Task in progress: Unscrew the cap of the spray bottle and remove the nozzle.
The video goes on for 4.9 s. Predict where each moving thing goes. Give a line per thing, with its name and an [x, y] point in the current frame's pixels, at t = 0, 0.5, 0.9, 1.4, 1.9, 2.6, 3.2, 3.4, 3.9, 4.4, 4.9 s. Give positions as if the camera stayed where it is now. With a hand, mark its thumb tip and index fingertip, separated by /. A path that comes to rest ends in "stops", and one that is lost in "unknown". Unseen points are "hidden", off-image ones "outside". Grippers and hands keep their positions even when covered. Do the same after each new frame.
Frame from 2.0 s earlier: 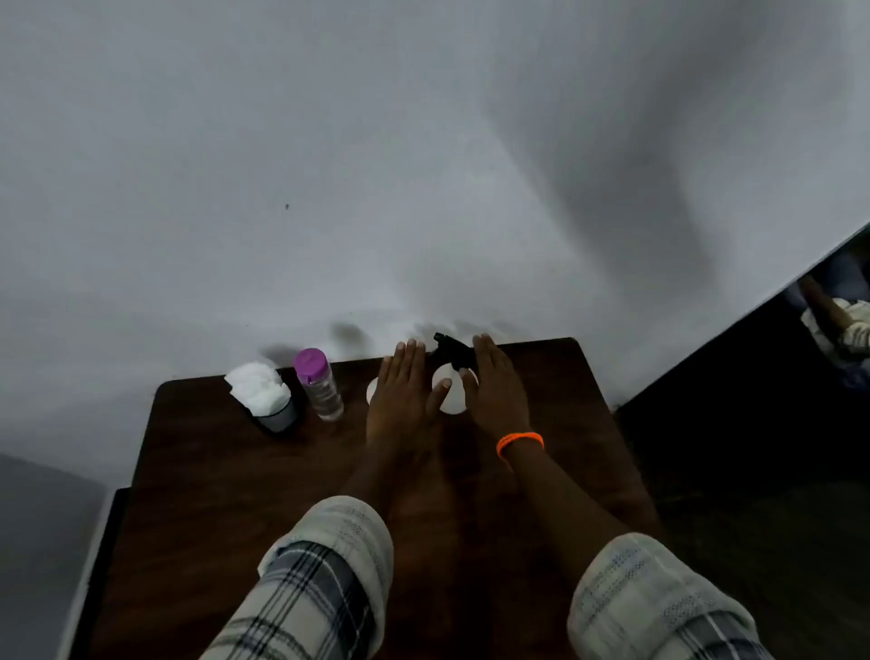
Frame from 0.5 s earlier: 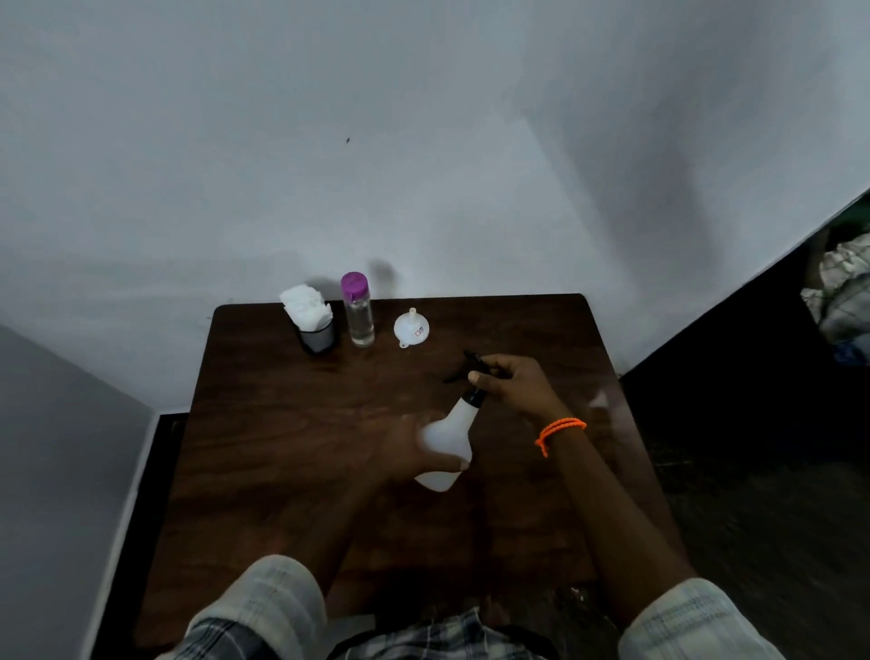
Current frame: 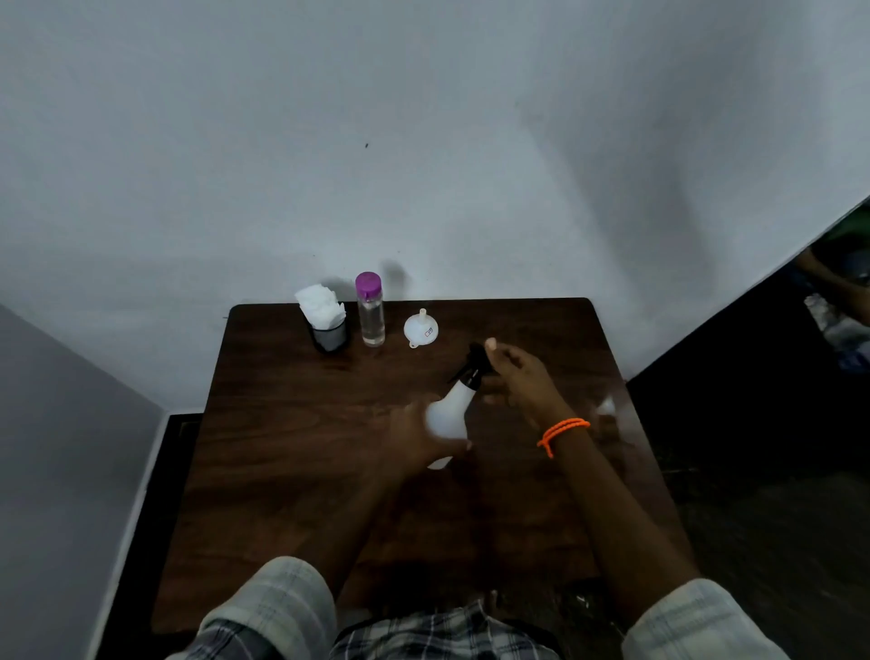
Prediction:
white plastic spray bottle body: [446, 423] [432, 428] [442, 450] [445, 414] [446, 419] [437, 413] [442, 414] [441, 414] [445, 414] [445, 410] [441, 416]
black spray nozzle with tube: [476, 365] [472, 375] [474, 365] [478, 352] [458, 340] [451, 334] [454, 335] [452, 335] [463, 339] [476, 314] [504, 305]
left hand: [470, 447]/[444, 407] [456, 450]/[434, 412] [439, 456]/[451, 427] [468, 432]/[443, 401] [472, 431]/[448, 395] [463, 426]/[439, 389] [470, 428]/[446, 392] [468, 428]/[443, 390] [471, 432]/[448, 391] [468, 431]/[448, 386] [466, 442]/[447, 396]
right hand: [486, 343]/[478, 354] [471, 381]/[468, 363] [481, 374]/[458, 348] [450, 360]/[475, 372] [449, 369]/[450, 358] [451, 359]/[451, 340] [452, 367]/[463, 339] [453, 361]/[460, 334] [447, 365]/[460, 333] [470, 344]/[477, 321] [491, 334]/[501, 319]

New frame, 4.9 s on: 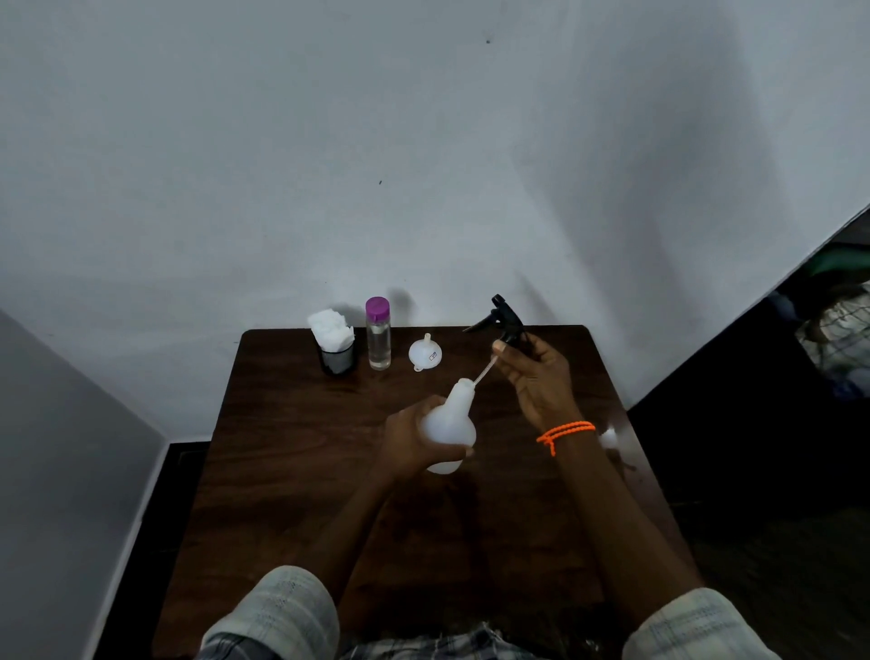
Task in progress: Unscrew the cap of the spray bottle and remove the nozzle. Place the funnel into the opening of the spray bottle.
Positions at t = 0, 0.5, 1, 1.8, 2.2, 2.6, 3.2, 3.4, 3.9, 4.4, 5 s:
white plastic spray bottle body: [449, 429] [432, 430] [430, 428] [423, 423] [421, 424] [426, 432] [430, 446] stops
black spray nozzle with tube: [507, 323] [535, 338] [539, 363] [548, 352] [560, 367] [488, 424] [473, 430] stops
white plastic funnel: [426, 352] [426, 352] [426, 352] [426, 352] [426, 352] [426, 352] [426, 352] [426, 352] [426, 352] [426, 350] [444, 354]
left hand: [473, 453]/[454, 410] [453, 453]/[431, 409] [448, 448]/[428, 406] [437, 445]/[420, 403] [433, 446]/[419, 403] [438, 453]/[425, 414] [443, 466]/[420, 416] [427, 471]/[408, 413] [409, 395]/[410, 372] [425, 357]/[416, 348] [432, 362]/[416, 340]
right hand: [496, 348]/[505, 336] [528, 354]/[533, 350] [531, 374]/[533, 372] [543, 359]/[544, 356] [552, 368]/[557, 362] [487, 432]/[492, 427] [467, 438]/[482, 434] [466, 435]/[484, 433] [457, 375]/[463, 374] [436, 358]/[434, 347] [455, 370]/[452, 358]

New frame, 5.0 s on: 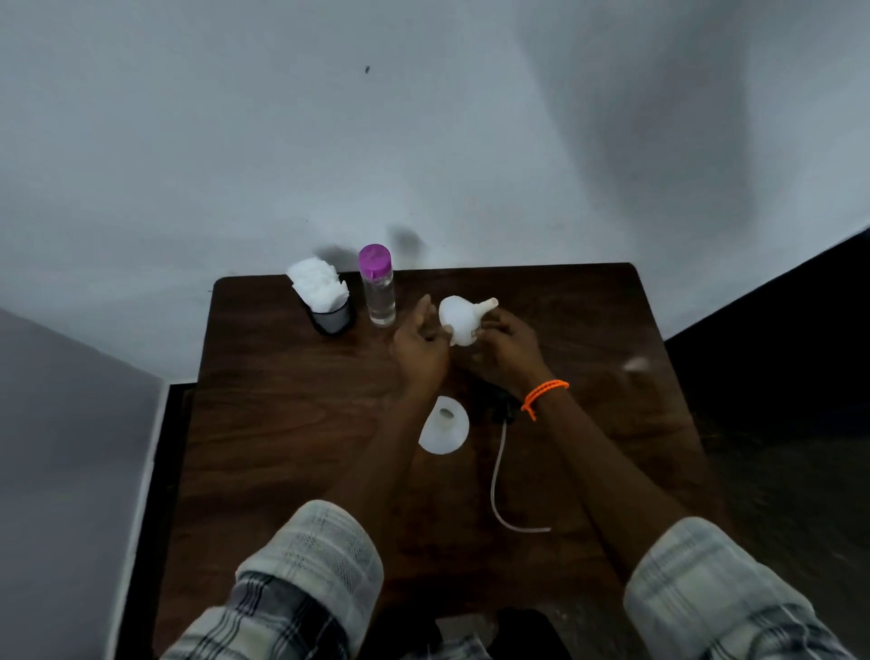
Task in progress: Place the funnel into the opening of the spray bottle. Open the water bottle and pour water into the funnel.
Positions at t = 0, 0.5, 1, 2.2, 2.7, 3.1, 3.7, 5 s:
white plastic funnel: [462, 318] [474, 355] [469, 380] [448, 403] stops
clear water bottle: [381, 298] [381, 298] [381, 298] [381, 298] [381, 298] [385, 303] [428, 292] [479, 322]
purple bottle cap: [375, 260] [375, 260] [375, 260] [375, 260] [375, 260] [377, 259] [393, 221] [474, 233]
left hand: [448, 331]/[426, 300] [446, 367]/[448, 352] [434, 383]/[436, 354] [414, 409]/[408, 382] [375, 329]/[368, 322] [398, 276]/[375, 257] [426, 231]/[403, 229] [456, 184]/[426, 223]
right hand: [476, 339]/[472, 323] [516, 348]/[504, 353] [494, 367]/[494, 370] [470, 398]/[474, 399] [451, 327]/[459, 332] [399, 297]/[399, 292] [407, 289]/[415, 266] [459, 335]/[473, 295]

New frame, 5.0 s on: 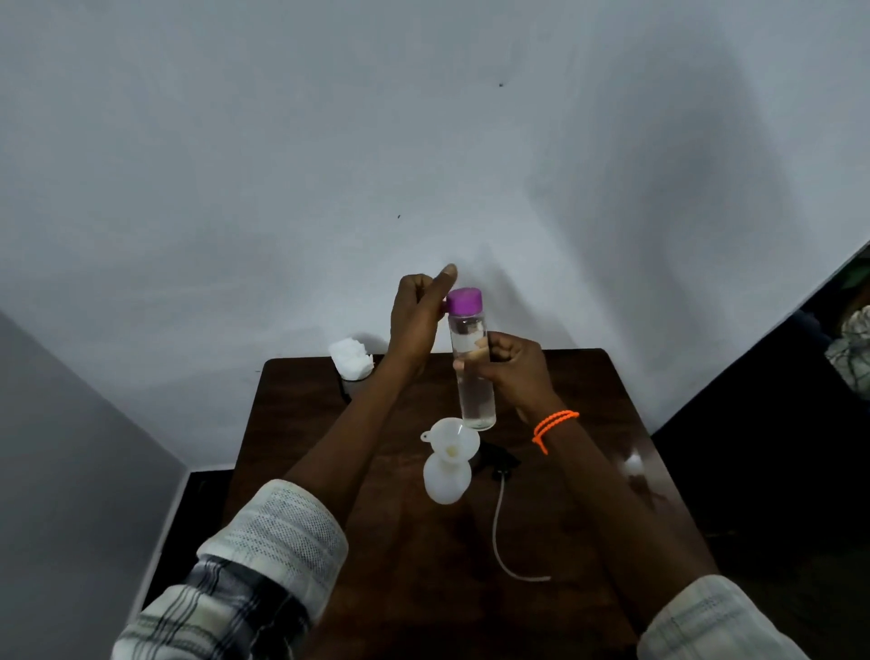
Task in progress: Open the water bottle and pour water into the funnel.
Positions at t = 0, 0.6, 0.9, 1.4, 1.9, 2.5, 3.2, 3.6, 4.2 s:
clear water bottle: [473, 370] [473, 376] [474, 374] [471, 375] [464, 375] [479, 370] [506, 422] [511, 428] [514, 430]
purple bottle cap: [465, 301] [463, 304] [468, 306] [453, 305] [455, 307] [442, 283] [403, 422] [406, 454] [410, 456]
left hand: [453, 272]/[436, 296] [473, 320]/[450, 275] [466, 315]/[458, 278] [474, 315]/[454, 278] [456, 310]/[455, 282] [460, 281]/[443, 275] [412, 395]/[416, 414] [429, 425]/[423, 446] [432, 434]/[423, 451]
right hand: [457, 367]/[466, 343] [457, 375]/[467, 350] [459, 373]/[468, 347] [454, 376]/[464, 352] [448, 375]/[457, 349] [463, 379]/[477, 361] [499, 442]/[499, 404] [508, 454]/[507, 415] [512, 451]/[508, 420]

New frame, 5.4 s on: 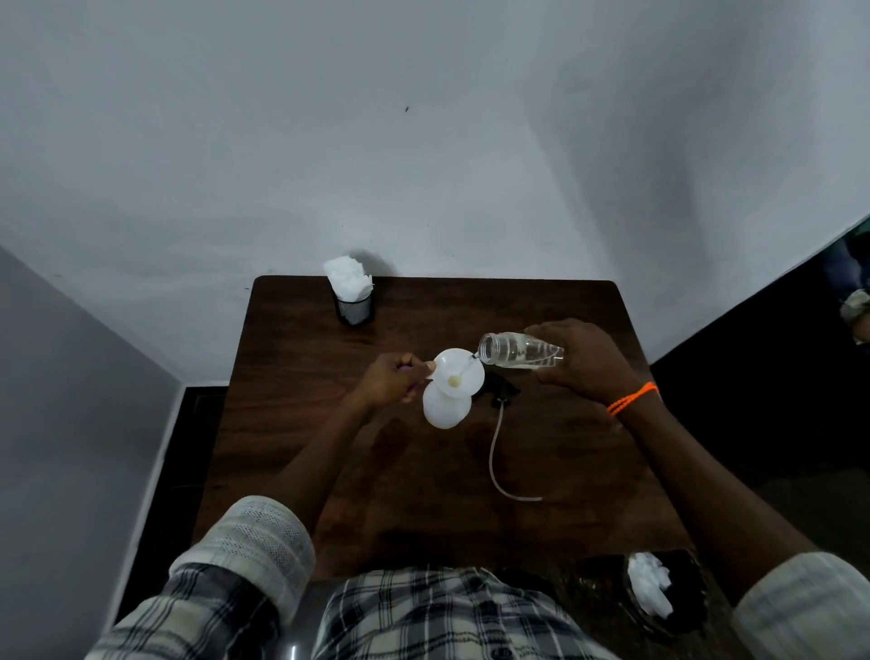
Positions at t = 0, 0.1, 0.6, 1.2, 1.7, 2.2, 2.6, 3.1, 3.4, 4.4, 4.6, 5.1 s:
clear water bottle: [530, 352] [531, 353] [535, 347] [535, 339] [539, 337] [543, 333] stops
right hand: [534, 376]/[529, 330] [537, 376]/[530, 328] [544, 373]/[535, 325] [538, 364]/[530, 317] [546, 360]/[538, 314] [553, 358]/[544, 310] [552, 357]/[544, 310] [554, 355]/[545, 308] [553, 354]/[545, 309] stops

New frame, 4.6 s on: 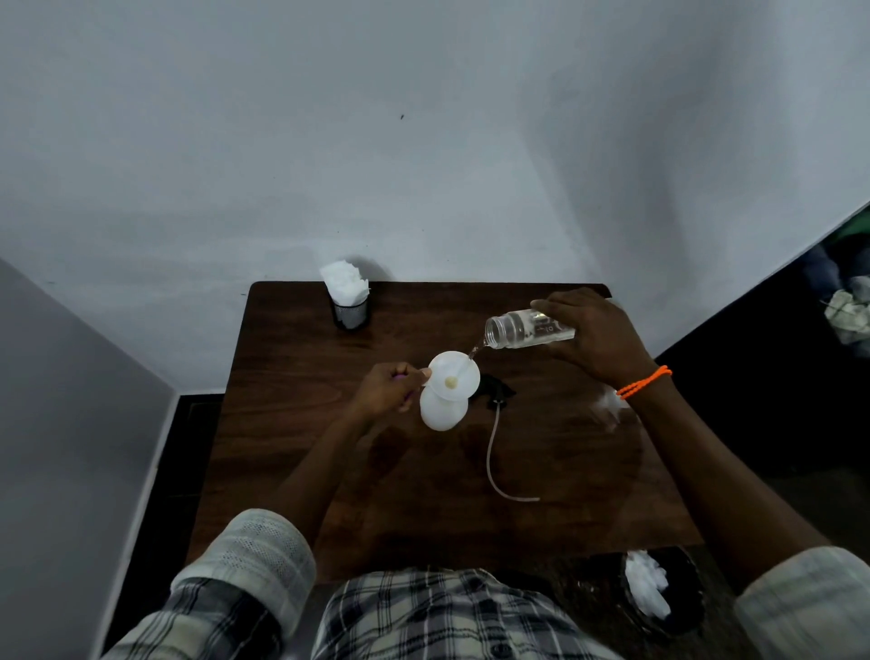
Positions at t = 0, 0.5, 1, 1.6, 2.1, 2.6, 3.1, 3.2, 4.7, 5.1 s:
right hand: [546, 349]/[538, 306] [545, 347]/[538, 305] [546, 345]/[538, 303] [545, 345]/[538, 304] [545, 342]/[537, 303] [543, 340]/[536, 301] [544, 338]/[536, 300] [543, 337]/[537, 299] stops

